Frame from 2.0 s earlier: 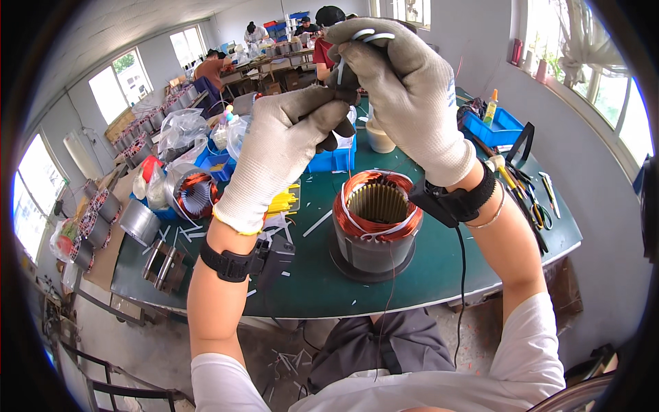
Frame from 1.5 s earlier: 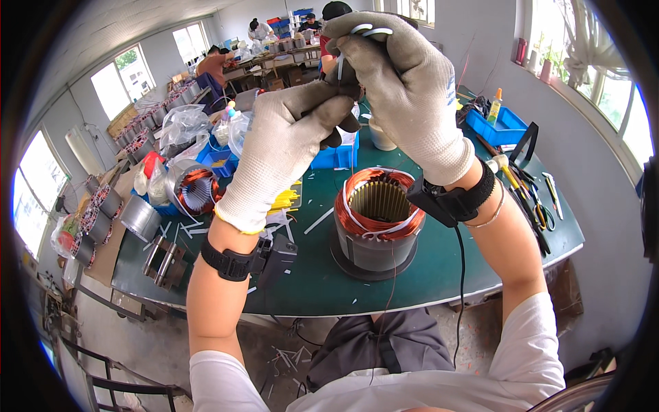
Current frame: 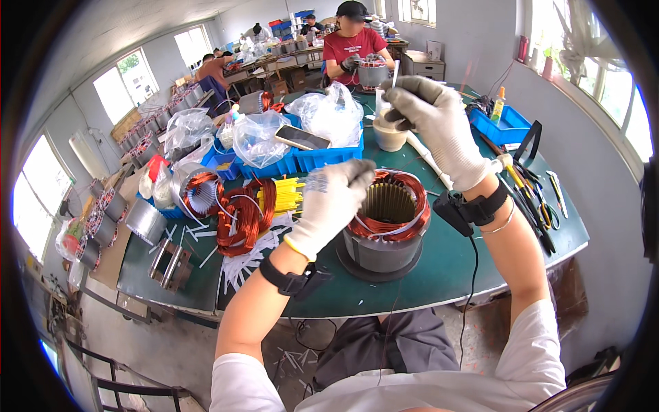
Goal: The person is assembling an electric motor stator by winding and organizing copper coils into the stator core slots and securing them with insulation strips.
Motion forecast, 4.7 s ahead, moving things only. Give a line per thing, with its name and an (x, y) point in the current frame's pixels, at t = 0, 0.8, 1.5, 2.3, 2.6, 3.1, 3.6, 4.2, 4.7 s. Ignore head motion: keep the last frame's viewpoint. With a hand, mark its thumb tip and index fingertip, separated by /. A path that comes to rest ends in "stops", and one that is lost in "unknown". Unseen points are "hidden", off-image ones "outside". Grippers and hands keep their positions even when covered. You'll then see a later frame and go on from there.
short white insulation sleeve: (394, 82) (398, 19) (375, 35) (350, 127) (353, 176) hidden hidden hidden hidden
left hand: (371, 174)/(366, 165) (367, 75)/(370, 71) (368, 107)/(368, 102) (360, 146)/(355, 148) (362, 172)/(351, 170) (290, 163)/(288, 165) (303, 109)/(301, 95) (311, 124)/(315, 123) (311, 131)/(302, 129)
right hand: (394, 94)/(387, 88) (395, 13)/(387, 18) (379, 60)/(375, 45) (349, 100)/(345, 96) (354, 78)/(353, 80) (474, 216)/(467, 203) (440, 268)/(438, 258) stops

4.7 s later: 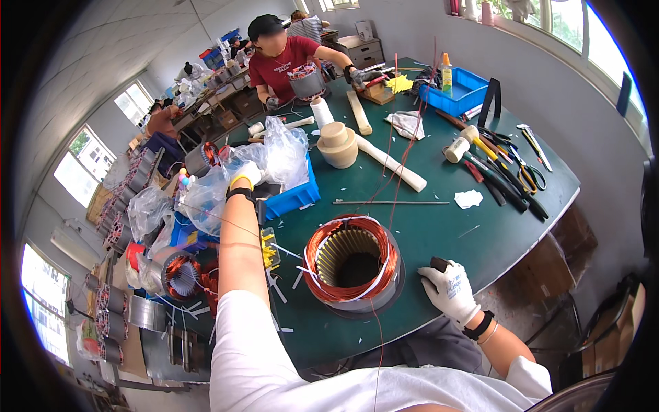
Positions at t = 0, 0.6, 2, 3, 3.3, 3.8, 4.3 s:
long white insulation sleeve: hidden hidden hidden (307, 339) (413, 378) (500, 224) (382, 168)
long white insulation sleeve: hidden hidden hidden (311, 337) (425, 347) (503, 235) (386, 164)
left hand: (261, 172)/(253, 171) (261, 174)/(258, 169) (259, 169)/(257, 168) (268, 375)/(268, 371) (365, 357)/(363, 354) (355, 294)/(355, 284) (348, 256)/(352, 244)
right hand: (427, 282)/(424, 272) (427, 282)/(424, 273) (428, 282)/(425, 272) (419, 347)/(409, 336) (393, 371)/(377, 359) (476, 256)/(461, 249) (384, 203)/(371, 199)

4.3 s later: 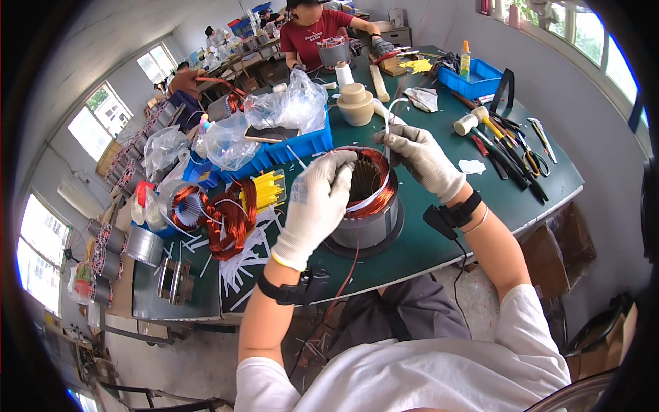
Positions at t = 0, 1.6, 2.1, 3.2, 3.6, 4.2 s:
long white insulation sleeve: (391, 107) (552, 34) (540, 26) (536, 18) (482, 38) (395, 125)
long white insulation sleeve: (395, 104) (559, 39) (551, 35) (548, 27) (496, 58) (407, 111)
left hand: (352, 172)/(357, 164) (459, 68)/(460, 58) (456, 66)/(458, 61) (446, 62)/(447, 56) (407, 129)/(402, 125) (376, 198)/(379, 181)
right hand: (390, 136)/(379, 135) (500, 32)/(487, 18) (495, 32)/(482, 17) (474, 24)/(461, 17) (442, 78)/(438, 75) (394, 145)/(387, 139)

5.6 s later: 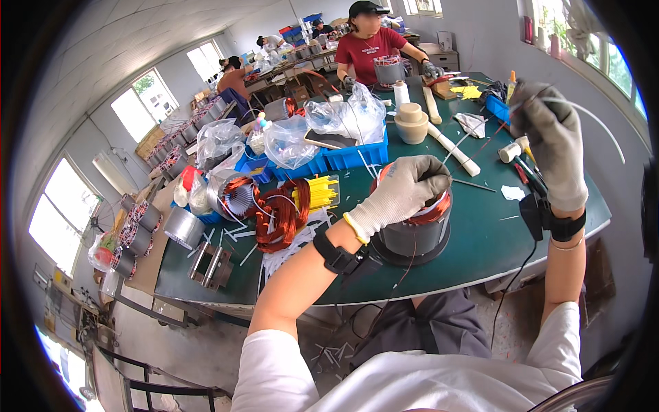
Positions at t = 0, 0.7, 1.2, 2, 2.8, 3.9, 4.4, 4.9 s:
long white insulation sleeve: (587, 112) (533, 51) (507, 4) (472, 39) (428, 145) (442, 151) (451, 150) (451, 150)
left hand: (447, 180)/(445, 179) (446, 37)/(439, 38) (479, 50)/(469, 48) (456, 146)/(455, 151) (431, 171)/(425, 172) (435, 199)/(427, 199) (389, 216)/(396, 191) (412, 240)/(402, 200)
right hand: (530, 109)/(515, 104) (516, 93)/(501, 80) (500, 2)/(493, 14) (468, 79)/(469, 77) (418, 101)/(418, 105) (442, 67)/(431, 72) (533, 90)/(516, 77) (434, 250)/(425, 229)

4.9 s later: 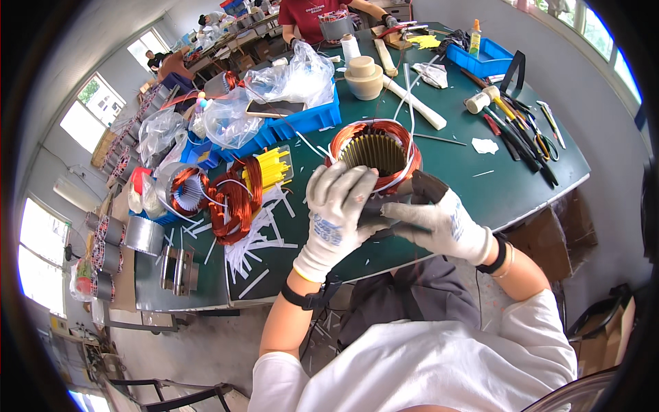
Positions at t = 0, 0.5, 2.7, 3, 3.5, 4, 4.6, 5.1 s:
left hand: (379, 214)/(361, 171) (355, 167)/(350, 159) (251, 261)/(230, 245) (290, 299)/(276, 278) (295, 303)/(287, 264) (293, 281)/(297, 262) stops
right hand: (406, 225)/(392, 204) (549, 111)/(530, 89) (614, 116)/(605, 101) (502, 272)/(506, 266) (541, 374)/(552, 369) (507, 398)/(520, 393) unknown

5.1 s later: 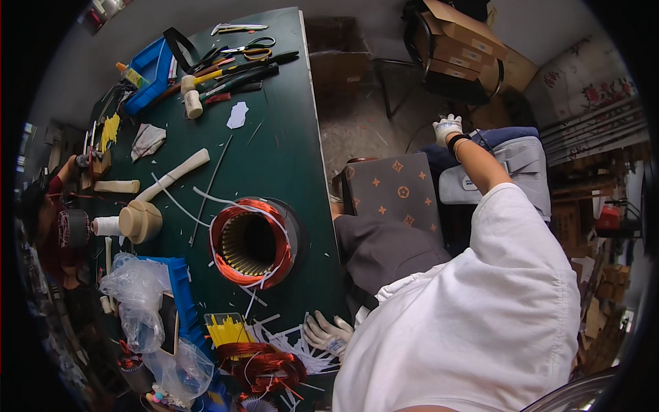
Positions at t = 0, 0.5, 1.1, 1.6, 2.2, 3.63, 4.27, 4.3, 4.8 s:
gray back support cushion: (505, 173) (505, 173) (505, 173) (505, 173) (508, 184) stops
right hand: (443, 140)/(439, 126) (408, 181)/(427, 161) (428, 143)/(424, 139) (460, 257)/(461, 254) (460, 214)/(456, 210) (437, 247)/(437, 249) (399, 258)/(418, 230) (399, 257)/(416, 227) (399, 243)/(408, 222)

